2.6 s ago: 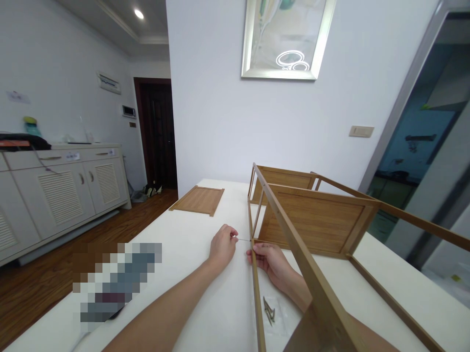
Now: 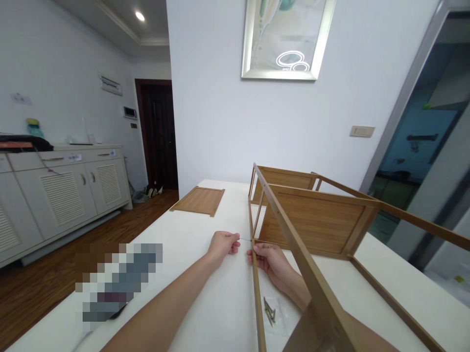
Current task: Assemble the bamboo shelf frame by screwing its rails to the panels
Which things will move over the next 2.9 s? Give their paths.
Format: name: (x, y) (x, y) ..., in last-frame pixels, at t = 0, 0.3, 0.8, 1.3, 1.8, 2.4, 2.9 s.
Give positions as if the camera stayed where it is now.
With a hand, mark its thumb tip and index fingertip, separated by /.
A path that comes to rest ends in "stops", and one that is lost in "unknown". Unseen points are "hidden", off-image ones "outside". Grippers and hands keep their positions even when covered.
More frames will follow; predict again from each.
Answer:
left hand: (243, 232)/(239, 240) (244, 235)/(239, 239) (241, 239)/(238, 227) (242, 237)/(239, 235) (236, 238)/(239, 238) (238, 230)/(238, 239) (238, 233)/(238, 242)

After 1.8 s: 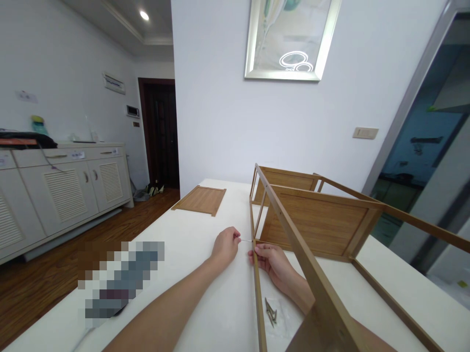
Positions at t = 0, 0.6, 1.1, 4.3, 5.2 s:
bamboo shelf frame: (314, 222) (315, 222) (314, 222) (301, 222) (316, 220)
right hand: (253, 249)/(256, 249) (253, 249)/(256, 249) (253, 249)/(255, 249) outside/(441, 350) unknown

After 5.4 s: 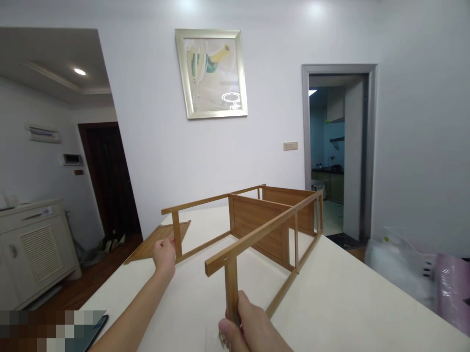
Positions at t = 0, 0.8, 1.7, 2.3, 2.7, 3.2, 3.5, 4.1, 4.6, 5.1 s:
bamboo shelf frame: (258, 228) (235, 230) (232, 229) (243, 231) (247, 233) (248, 236) stops
small metal hex key: hidden (168, 306) (170, 284) (173, 274) (175, 274) (171, 277) (176, 295) (273, 309) (270, 301) (265, 295)
left hand: (171, 238)/(171, 239) (169, 293)/(170, 305) (160, 291)/(160, 300) (166, 287)/(168, 291) (167, 282)/(169, 289) (164, 286)/(165, 290) (175, 308)/(173, 313) (263, 313)/(263, 305) (248, 293)/(249, 290) (253, 295)/(254, 303)
right hand: (221, 322)/(228, 321) (164, 294)/(176, 297) (238, 267)/(240, 269) (262, 266)/(264, 268) (265, 273)/(268, 277) (264, 279)/(265, 284) (274, 282)/(270, 282) (278, 317)/(268, 311) (272, 299)/(264, 301) (272, 297)/(263, 300)

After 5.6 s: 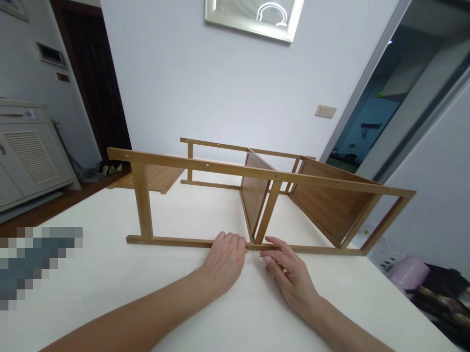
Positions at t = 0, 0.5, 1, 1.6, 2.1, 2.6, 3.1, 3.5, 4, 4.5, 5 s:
left hand: (243, 244)/(242, 252) (249, 248)/(254, 244) (243, 226)/(254, 231) (240, 226)/(253, 235) (242, 227)/(252, 239) (242, 227)/(254, 240) (243, 227)/(257, 240) (243, 227)/(256, 240) stops
right hand: (269, 256)/(261, 257) (271, 252)/(261, 249) (267, 252)/(256, 248) (273, 268)/(263, 261) (273, 275)/(258, 270) (267, 267)/(258, 264) (266, 265)/(260, 263) (266, 266)/(258, 263) (267, 267)/(255, 264) (267, 266)/(254, 260) (256, 257)/(265, 264)

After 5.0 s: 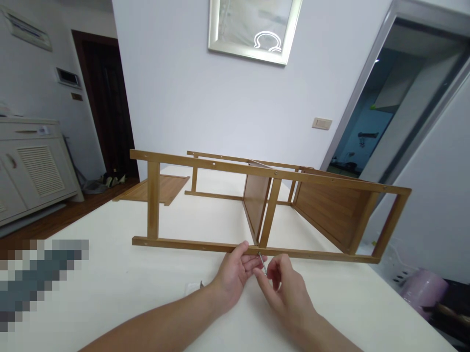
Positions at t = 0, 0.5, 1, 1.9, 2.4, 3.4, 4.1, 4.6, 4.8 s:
left hand: (248, 240)/(257, 250) (247, 240)/(255, 249) (248, 242)/(255, 249) (250, 241)/(254, 237) (251, 240)/(254, 236) (250, 241)/(254, 234) (249, 240)/(253, 236) (249, 241)/(249, 244) (248, 241)/(250, 244)
right hand: (260, 269)/(268, 276) (269, 278)/(261, 275) (263, 269)/(273, 287) (271, 281)/(261, 268) (260, 275)/(259, 285) (274, 281)/(255, 271) (269, 287)/(248, 273) (277, 286)/(255, 268) (277, 280)/(259, 275)

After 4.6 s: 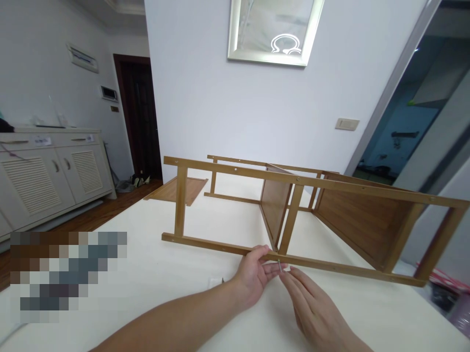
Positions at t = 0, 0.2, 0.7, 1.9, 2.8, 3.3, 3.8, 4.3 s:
small metal hex key: (281, 268) (281, 269) (281, 265) (283, 270) (289, 292) (292, 287) (281, 266) (283, 267)
left hand: (269, 247)/(269, 250) (268, 247)/(270, 250) (270, 246)/(271, 240) (269, 246)/(272, 241) (269, 246)/(272, 241) (269, 247)/(273, 241) (272, 249)/(273, 244) (273, 250)/(267, 256)
right hand: (300, 297)/(276, 275) (300, 290)/(281, 282) (290, 283)/(280, 272) (291, 289)/(279, 283) (295, 302)/(287, 293) (290, 272)/(283, 276) (285, 266)/(285, 272) (288, 272)/(281, 274)

